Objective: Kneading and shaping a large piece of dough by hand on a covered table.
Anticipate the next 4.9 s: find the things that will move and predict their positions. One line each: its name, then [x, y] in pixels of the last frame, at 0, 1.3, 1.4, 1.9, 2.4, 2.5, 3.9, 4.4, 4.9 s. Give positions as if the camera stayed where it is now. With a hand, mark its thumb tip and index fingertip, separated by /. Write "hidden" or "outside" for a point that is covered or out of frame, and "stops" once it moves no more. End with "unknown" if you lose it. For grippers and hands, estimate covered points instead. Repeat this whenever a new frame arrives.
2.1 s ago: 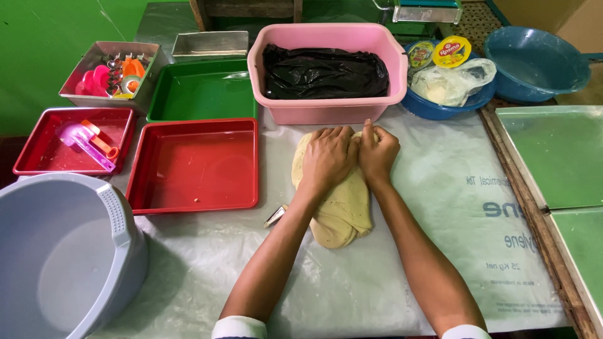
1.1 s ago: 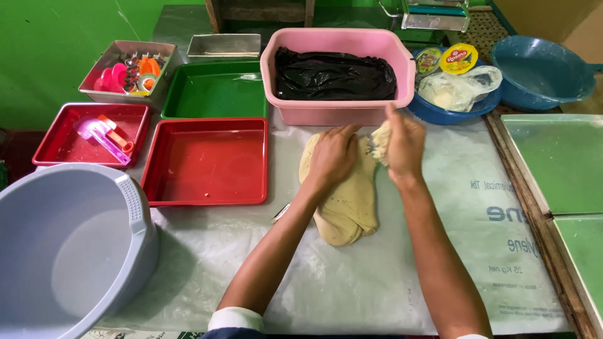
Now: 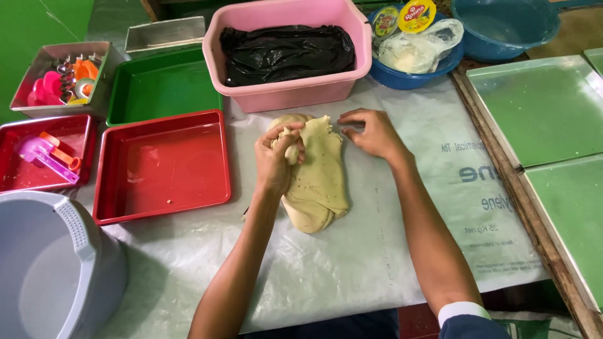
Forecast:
small piece of dough: [289, 146] [301, 153] [294, 151] [290, 154] [277, 141] [277, 140] [317, 155] stops
left hand: [297, 131]/[301, 124] [297, 129]/[314, 158] [282, 131]/[305, 154] [286, 135]/[298, 160] [298, 130]/[285, 130] [298, 130]/[290, 124] [332, 141]/[324, 161] [331, 145]/[324, 160] [331, 147]/[323, 162]
right hand: [346, 132]/[340, 123] [331, 117]/[316, 109] [318, 124]/[306, 112] [294, 143]/[284, 123] [299, 143]/[292, 116] [311, 133]/[301, 111] [326, 126]/[318, 129] stops

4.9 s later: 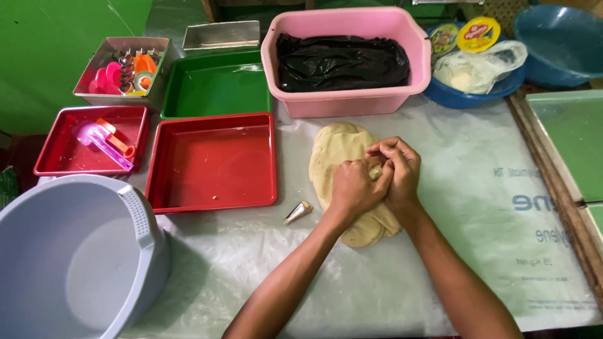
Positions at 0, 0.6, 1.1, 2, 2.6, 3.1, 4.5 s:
left hand: [391, 167]/[378, 180] [387, 165]/[379, 179] [391, 164]/[377, 184] [389, 156]/[384, 174] [346, 134]/[374, 132] [377, 151]/[383, 144] [393, 158]/[384, 189]
right hand: [384, 145]/[376, 150] [382, 144]/[373, 149] [386, 143]/[375, 150] [392, 144]/[379, 147] [383, 150]/[375, 156] [390, 147]/[377, 175] [386, 150]/[373, 147]

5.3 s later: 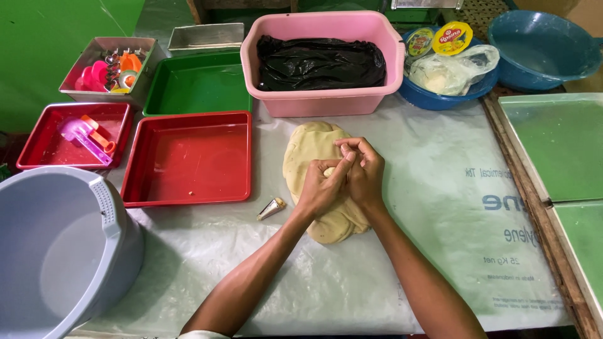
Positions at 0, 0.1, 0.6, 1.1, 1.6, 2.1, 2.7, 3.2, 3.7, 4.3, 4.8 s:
small piece of dough: [330, 172] [328, 172] [331, 172] [334, 173] [334, 172] [331, 166] [344, 165] [354, 163] [356, 163] [365, 162] [368, 163]
left hand: [354, 152]/[347, 184] [353, 152]/[345, 184] [354, 154]/[346, 186] [353, 156]/[345, 188] [354, 157]/[346, 189] [346, 148]/[349, 170] [303, 146]/[336, 140] [320, 146]/[339, 139] [330, 150]/[344, 144] [334, 152]/[346, 146] [340, 156]/[348, 147]
right hand: [348, 147]/[338, 145] [348, 147]/[338, 146] [349, 146]/[339, 145] [350, 145]/[338, 145] [351, 147]/[338, 148] [351, 152]/[344, 145] [330, 154]/[323, 147] [365, 139]/[346, 151] [369, 141]/[349, 164] [358, 147]/[354, 165] [359, 149]/[357, 167]

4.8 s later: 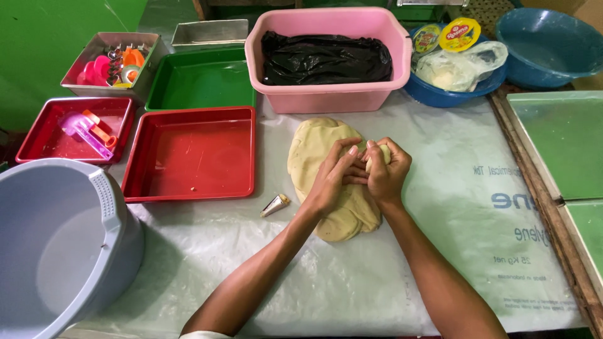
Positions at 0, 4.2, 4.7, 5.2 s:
small piece of dough: [380, 155] [371, 163] stops
left hand: [352, 147]/[358, 140] [396, 162]/[388, 177] [399, 163]/[389, 180] [397, 165]/[382, 182]

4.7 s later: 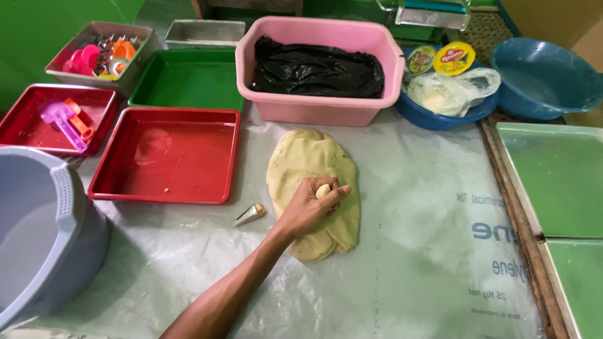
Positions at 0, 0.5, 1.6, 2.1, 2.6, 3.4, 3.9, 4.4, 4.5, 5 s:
left hand: [349, 191]/[337, 207] [347, 193]/[330, 209] [291, 142]/[286, 135] [326, 160]/[299, 133] [336, 170]/[320, 137] [342, 181]/[346, 176] [339, 169]/[342, 176] [354, 154]/[356, 156] [355, 154]/[356, 157] [358, 147]/[353, 153]

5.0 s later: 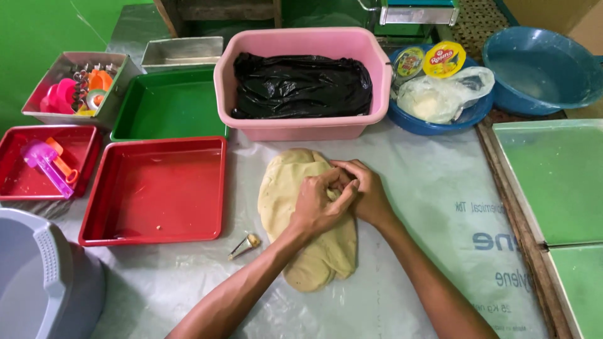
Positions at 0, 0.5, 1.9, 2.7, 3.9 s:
small piece of dough: hidden hidden hidden [360, 194] [321, 212]
left hand: [355, 187]/[351, 192] [355, 188]/[348, 201] [348, 203]/[345, 216] [349, 193]/[338, 179] [340, 188]/[338, 232]
right hand: [337, 188]/[329, 162] [337, 192]/[328, 167] [348, 200]/[336, 187] [356, 197]/[367, 186] [363, 205]/[353, 203]

